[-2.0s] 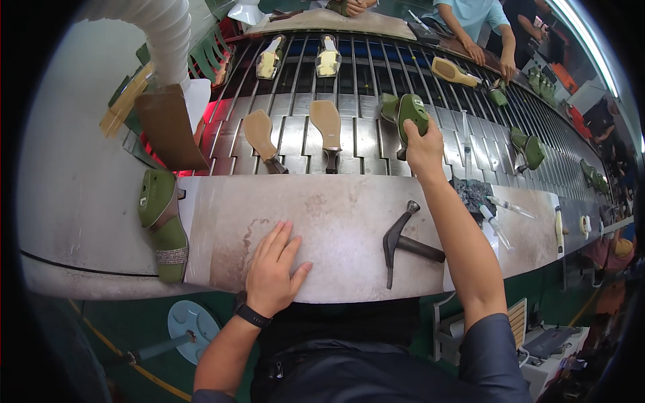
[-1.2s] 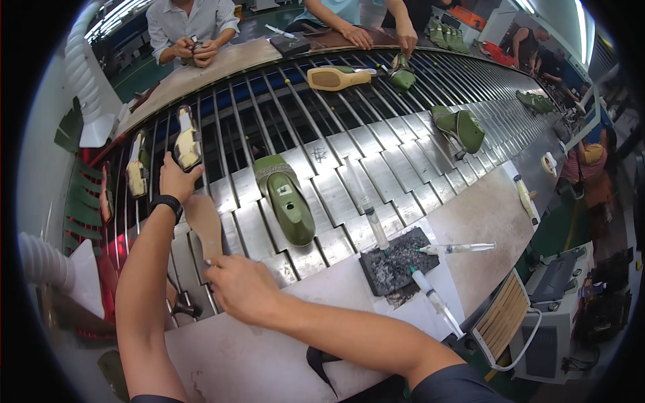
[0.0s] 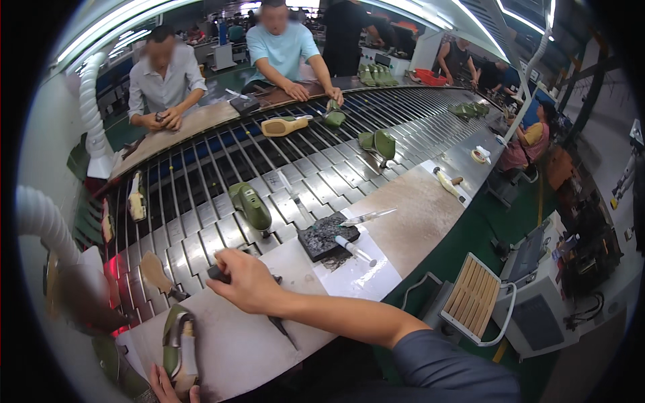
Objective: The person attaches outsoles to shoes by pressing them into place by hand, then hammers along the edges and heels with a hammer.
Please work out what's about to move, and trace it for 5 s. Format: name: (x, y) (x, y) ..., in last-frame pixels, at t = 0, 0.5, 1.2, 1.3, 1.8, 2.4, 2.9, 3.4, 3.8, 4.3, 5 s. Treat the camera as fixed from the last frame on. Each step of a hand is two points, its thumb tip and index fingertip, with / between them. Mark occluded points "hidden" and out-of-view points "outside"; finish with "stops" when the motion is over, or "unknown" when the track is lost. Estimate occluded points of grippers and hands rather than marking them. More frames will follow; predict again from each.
green sandal with silver straps on a last: (181, 348) (160, 383) (150, 366) (152, 366) (155, 373) (163, 402) outside outside outside (140, 401) (174, 395)
tan outsole with heel: (217, 273) (242, 297) (232, 301) (235, 302) (259, 330) (291, 379) outside outside outside outside (200, 365)
left hand: (197, 386)/(160, 366) (158, 389)/(132, 374) (113, 330)/(116, 310) (113, 328)/(117, 309) (110, 334)/(112, 315) (147, 368)/(145, 334) outside/(167, 357) outside/(168, 366) outside/(168, 369) outside/(165, 356) (134, 350)/(153, 309)
right hand: (212, 280)/(224, 267) (217, 340)/(232, 335) (228, 331)/(249, 341) (229, 332)/(250, 341) (298, 376)/(290, 359) (284, 401)/(273, 399) outside outside outside outside (199, 370)/(199, 377)

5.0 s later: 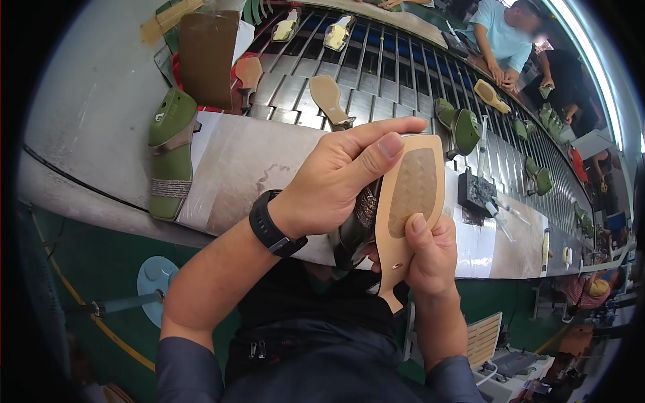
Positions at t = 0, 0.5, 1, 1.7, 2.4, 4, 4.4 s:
green sandal with silver straps on a last: (363, 217) (338, 228) (303, 231) (288, 219) (320, 176) (300, 194) (271, 212)
tan outsole with heel: (407, 207) (384, 226) (301, 278) (259, 253) (301, 228) (314, 223) (279, 233)
left hand: (396, 137)/(420, 125) (366, 191)/(392, 138) (286, 233)/(270, 212) (250, 197)/(250, 180) (283, 230)/(283, 197) (350, 158)/(351, 136) (287, 159)/(307, 163)
right hand: (414, 211)/(380, 216) (394, 234)/(365, 245) (303, 296)/(315, 301) (282, 271)/(306, 277) (319, 232)/(321, 223) (390, 182)/(392, 163) (308, 215)/(289, 183)

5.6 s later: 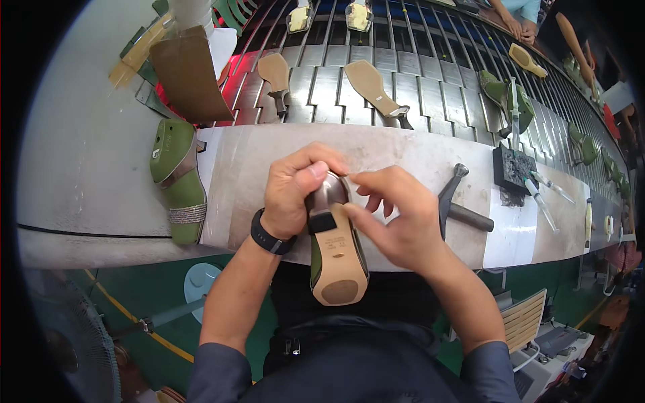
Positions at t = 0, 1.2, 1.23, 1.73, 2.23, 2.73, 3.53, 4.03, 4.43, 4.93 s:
green sandal with silver straps on a last: (321, 242) (344, 234) (342, 234) (339, 235) (337, 234) (324, 234) (313, 224) (304, 224) (306, 229) (311, 215)
tan outsole with heel: (338, 257) (371, 238) (369, 238) (366, 242) (366, 239) (351, 243) (312, 249) (302, 256) (303, 264) (310, 250)
left hand: (322, 166)/(341, 172) (357, 133)/(367, 147) (356, 133)/(366, 147) (349, 135)/(358, 145) (350, 136)/(357, 144) (324, 141)/(332, 140) (313, 265)/(293, 225) (315, 267)/(293, 233) (320, 271)/(294, 237) (327, 285)/(300, 217)
right hand: (357, 208)/(357, 182) (355, 177)/(385, 168) (353, 180)/(381, 164) (352, 189)/(358, 177) (356, 203)/(362, 179) (331, 194)/(343, 178) (318, 249)/(313, 204) (319, 250)/(311, 209) (311, 247)/(310, 218) (327, 241)/(309, 195)

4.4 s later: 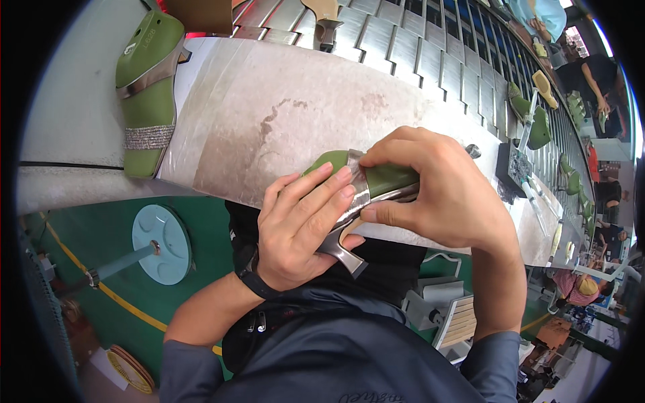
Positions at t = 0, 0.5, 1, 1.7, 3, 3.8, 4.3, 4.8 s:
green sandal with silver straps on a last: (365, 181) (369, 166) (384, 165) (399, 158) (410, 141) (408, 148) (394, 151) (388, 150)
tan outsole with heel: (355, 224) (357, 208) (388, 192) (418, 168) (430, 133) (427, 135) (411, 156) (403, 171)
black cobbler's hammer: (472, 152) (472, 152) (472, 152) (472, 152) (491, 171) (472, 198) (418, 246) (406, 250)
left hand: (361, 234)/(352, 190) (360, 250)/(359, 166) (371, 197)/(357, 179) (386, 181)/(407, 119) (382, 192)/(433, 117) (383, 187)/(425, 109) (385, 192)/(411, 109) (383, 170)/(382, 123)
right hand: (374, 204)/(375, 169) (378, 200)/(377, 142) (392, 192)/(397, 135) (471, 190)/(487, 164) (465, 160)/(462, 143) (437, 194)/(449, 164) (380, 226)/(402, 196) (370, 236)/(390, 205)

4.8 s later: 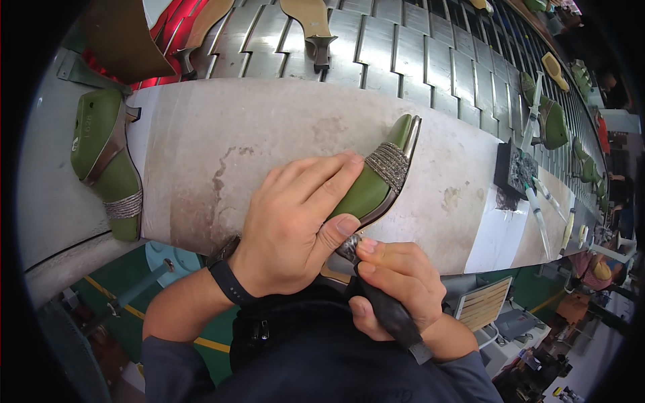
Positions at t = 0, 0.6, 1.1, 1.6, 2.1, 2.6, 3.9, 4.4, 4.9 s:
green sandal with silver straps on a last: (363, 193) (354, 197) (364, 188) (352, 175) (365, 260) (372, 328) (264, 200) stops
tan outsole with heel: (381, 217) (368, 221) (391, 169) (375, 172) (406, 262) (402, 342) (306, 208) stops
black cobbler's hammer: (385, 304) (375, 311) (464, 228) (461, 128) (527, 396) outside (385, 303) (348, 369) (361, 338)
left hand: (357, 220)/(355, 160) (348, 218)/(347, 155) (373, 207)/(367, 126) (372, 192)/(360, 113) (405, 266)/(485, 136) (389, 289)/(489, 276) (302, 265)/(297, 258) (309, 266)/(289, 254) (301, 272)/(295, 259)
right hand: (348, 288)/(365, 261) (337, 294)/(344, 271) (430, 225)/(434, 194) (427, 98)/(421, 99) outside/(539, 370) outside/(535, 370) (341, 306)/(341, 275) (313, 352)/(309, 338) (327, 339)/(334, 308)

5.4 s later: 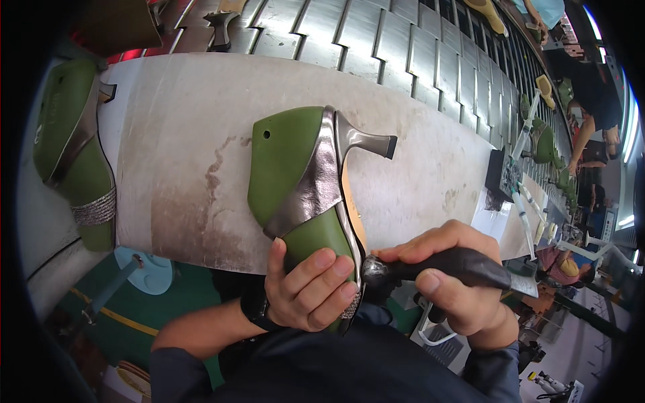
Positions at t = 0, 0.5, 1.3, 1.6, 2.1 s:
green sandal with silver straps on a last: (307, 207) (309, 206) (303, 207) (292, 198) (246, 201)
tan outsole with heel: (355, 214) (354, 198) (357, 227) (344, 218) (282, 243)
black cobbler's hammer: (448, 265) (425, 205) (422, 163) (429, 174) (435, 191)
left hand: (347, 284)/(351, 281) (353, 299)/(359, 291) (348, 292)/(352, 288) (341, 276)/(331, 270) (278, 304)/(202, 221)
right hand: (416, 276)/(405, 252) (397, 214)/(389, 191) (380, 188)/(375, 178) (371, 184)/(361, 174) (409, 258)/(409, 225)

